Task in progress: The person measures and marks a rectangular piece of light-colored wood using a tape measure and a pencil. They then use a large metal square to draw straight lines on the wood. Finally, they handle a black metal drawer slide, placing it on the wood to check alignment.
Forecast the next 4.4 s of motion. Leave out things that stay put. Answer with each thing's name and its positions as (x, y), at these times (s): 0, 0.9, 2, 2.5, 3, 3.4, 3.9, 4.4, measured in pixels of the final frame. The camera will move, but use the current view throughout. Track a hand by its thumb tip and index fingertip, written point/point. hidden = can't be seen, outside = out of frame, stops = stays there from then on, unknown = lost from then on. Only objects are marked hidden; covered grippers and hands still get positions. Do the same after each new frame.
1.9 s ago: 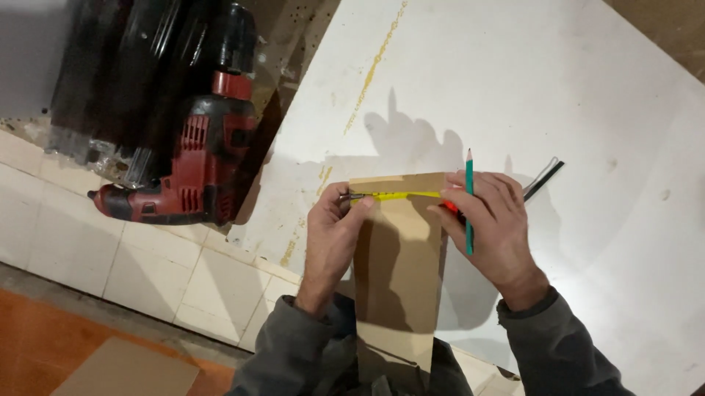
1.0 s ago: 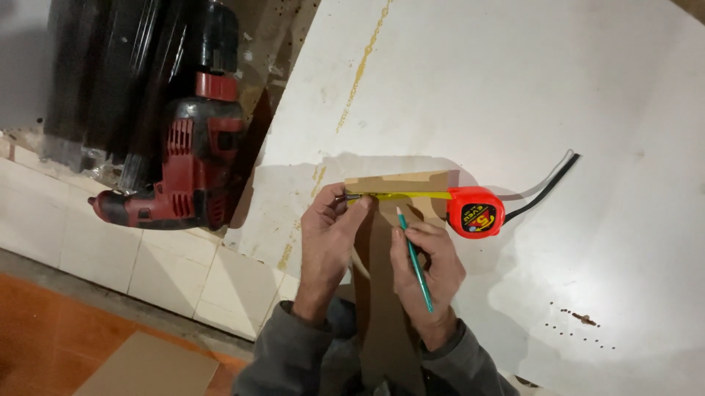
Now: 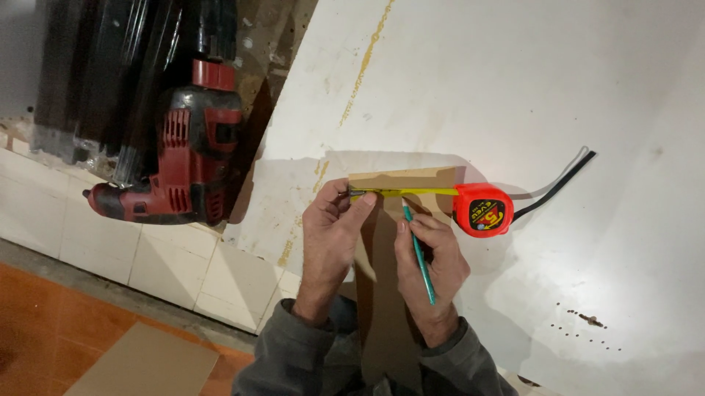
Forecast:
light brown rectangular wood board: (383, 282) (384, 281) (394, 282) (408, 295) (418, 276) (449, 236) (517, 245) (509, 251)
red tape measure: (483, 210) (482, 210) (468, 214) (468, 234) (505, 293) (653, 276) outside outside
green pencil: (419, 253) (421, 254) (446, 290) (468, 228) (489, 266) (630, 267) (701, 316) (624, 360)
left hand: (369, 197)/(369, 185) (370, 198)/(370, 184) (367, 197)/(370, 183) (372, 202)/(373, 187) (386, 275)/(388, 264) (402, 242)/(394, 251) (472, 262)/(468, 263) (425, 283)/(421, 279)
right hand: (400, 225)/(417, 224) (402, 226)/(418, 227) (431, 258)/(446, 243) (430, 216)/(461, 185) (452, 249)/(487, 216) (589, 248)/(635, 240) (649, 296)/outside (598, 333)/(644, 324)

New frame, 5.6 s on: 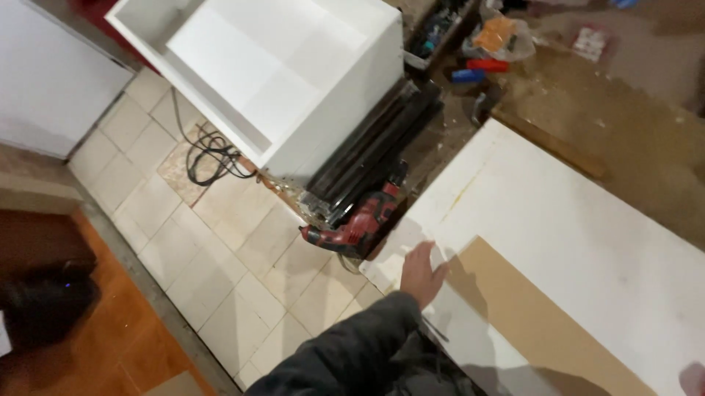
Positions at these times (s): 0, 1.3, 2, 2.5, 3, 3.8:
light brown rectangular wood board: (540, 330) (553, 356) (550, 358) (563, 363) (565, 354) (566, 341)
left hand: (447, 267)/(433, 246) (450, 286)/(453, 277) (446, 281)/(450, 272) (455, 275)/(457, 266) (464, 270)/(464, 265) (470, 290)/(471, 279)

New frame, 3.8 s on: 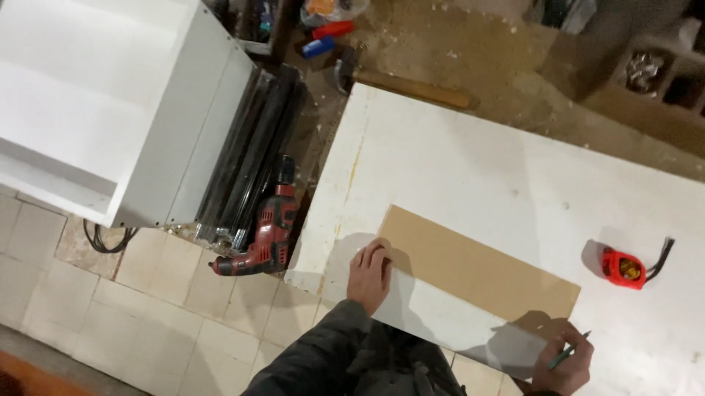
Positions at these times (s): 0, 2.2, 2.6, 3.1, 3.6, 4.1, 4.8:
green pencil: (567, 352) hidden hidden outside outside outside outside
left hand: (388, 263)/(385, 252) outside outside outside outside outside outside

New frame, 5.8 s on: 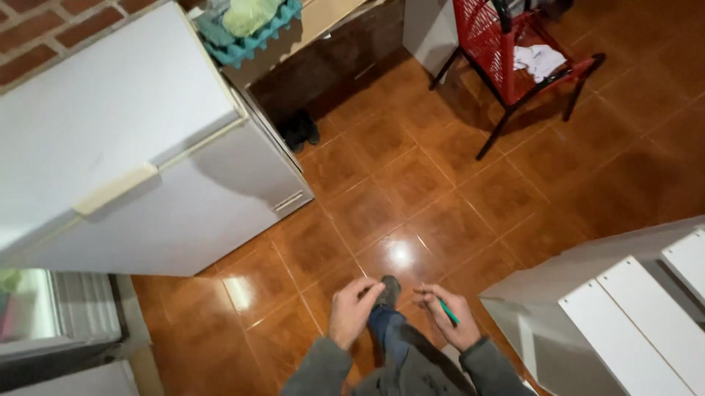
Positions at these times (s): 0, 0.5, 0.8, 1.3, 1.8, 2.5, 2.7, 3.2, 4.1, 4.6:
green pencil: (445, 309) (406, 128) (394, 71) (394, 21) (398, 29) (470, 229) (505, 333) outside outside outside
large metal L-shaped square: hidden outside outside outside outside (560, 37) (610, 144) outside outside outside
left hand: (379, 287)/(376, 285) (370, 42)/(373, 54) outside outside outside (471, 161)/(446, 174) (430, 251)/(404, 244) (425, 343)/(415, 315) outside outside
right hand: (428, 295)/(419, 291) (387, 117)/(382, 115) (378, 62)/(376, 65) (382, 12)/(384, 22) (388, 19)/(390, 25) (477, 210)/(476, 204) (518, 308)/(544, 313) outside outside outside

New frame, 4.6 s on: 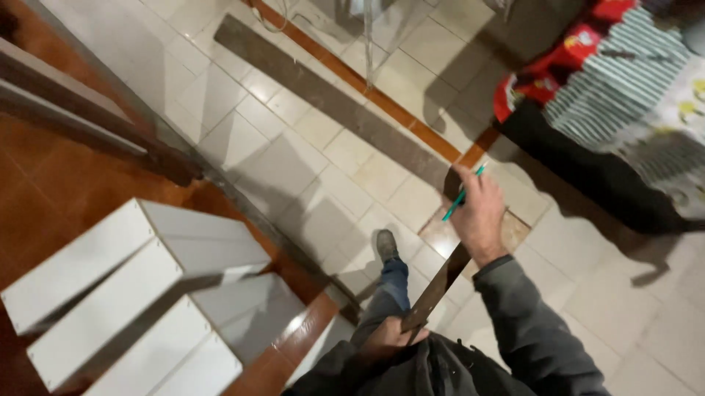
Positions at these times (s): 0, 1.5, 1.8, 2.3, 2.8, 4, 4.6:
green pencil: (462, 195) outside outside outside outside outside outside
large metal L-shaped square: (358, 119) outside outside outside outside outside outside
left hand: (426, 331)/(418, 335) outside outside outside outside outside outside
right hand: (443, 202)/(456, 167) outside outside outside outside outside outside

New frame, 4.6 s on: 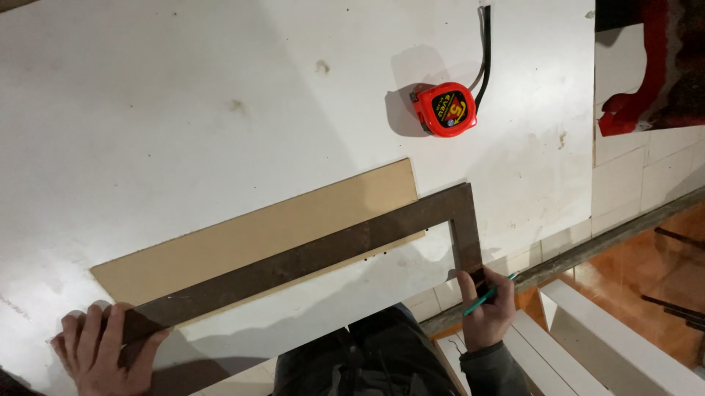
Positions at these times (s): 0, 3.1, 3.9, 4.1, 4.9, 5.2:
green pencil: (488, 295) hidden (449, 281) (475, 242) (419, 201) (399, 208)
large metal L-shaped square: (314, 255) (339, 241) (305, 250) stops
left hand: (165, 337)/(119, 308) (277, 293)/(235, 275) (270, 294)/(239, 273) (271, 294)/(239, 273) (272, 289)/(237, 271) (274, 289)/(239, 270)

